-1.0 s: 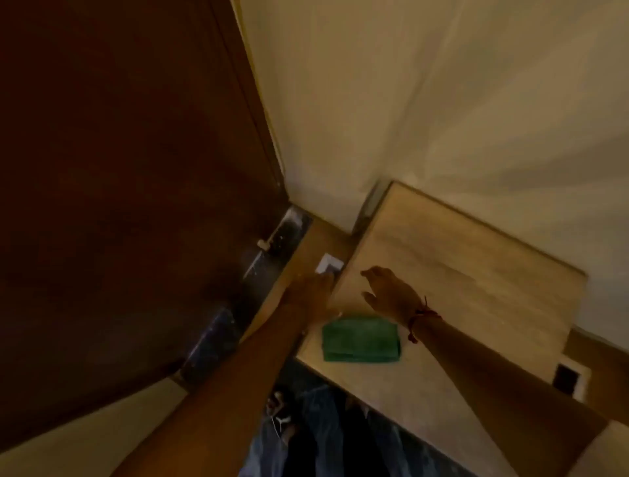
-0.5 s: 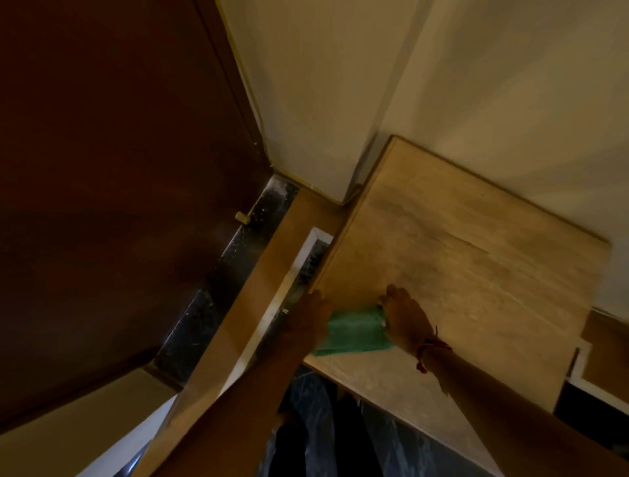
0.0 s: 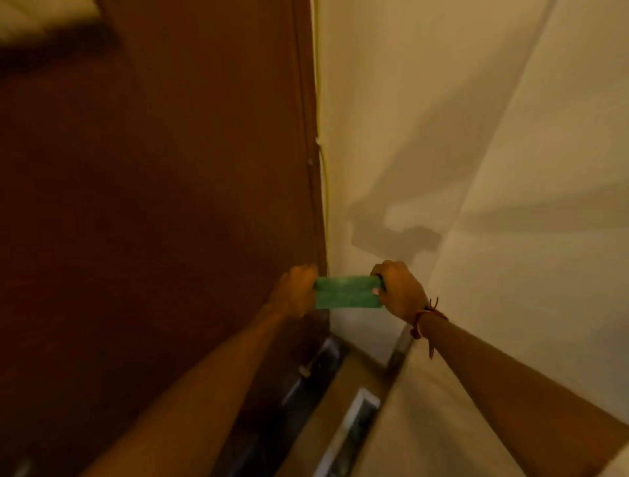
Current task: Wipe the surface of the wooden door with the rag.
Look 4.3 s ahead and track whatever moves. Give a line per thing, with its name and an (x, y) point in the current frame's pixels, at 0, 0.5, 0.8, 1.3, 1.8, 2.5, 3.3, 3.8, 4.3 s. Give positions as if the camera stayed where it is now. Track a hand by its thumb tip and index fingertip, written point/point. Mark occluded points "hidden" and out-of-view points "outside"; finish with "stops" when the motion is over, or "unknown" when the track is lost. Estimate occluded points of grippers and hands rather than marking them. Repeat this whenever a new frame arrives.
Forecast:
green folded rag: (348, 292) outside outside outside outside outside hidden hidden hidden
left hand: (306, 289)/(309, 284) outside outside unknown
right hand: (378, 287)/(374, 281) outside outside outside outside outside unknown

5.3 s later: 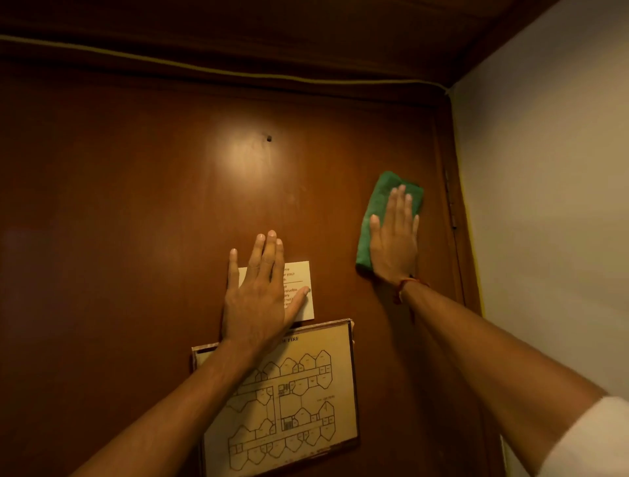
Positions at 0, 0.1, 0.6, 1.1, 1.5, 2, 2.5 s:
green folded rag: (388, 222) (367, 220) (396, 240) (409, 250) (383, 276) (392, 271) outside
left hand: (306, 286)/(276, 241) (310, 284)/(276, 240) (313, 282)/(278, 241) (309, 280)/(277, 240) (313, 280)/(278, 240) (376, 300)/(362, 297) outside
right hand: (377, 216)/(399, 192) (355, 218)/(371, 188) (388, 233)/(410, 211) (400, 244)/(421, 221) (372, 275)/(386, 243) (396, 276)/(398, 241) outside/(506, 472)

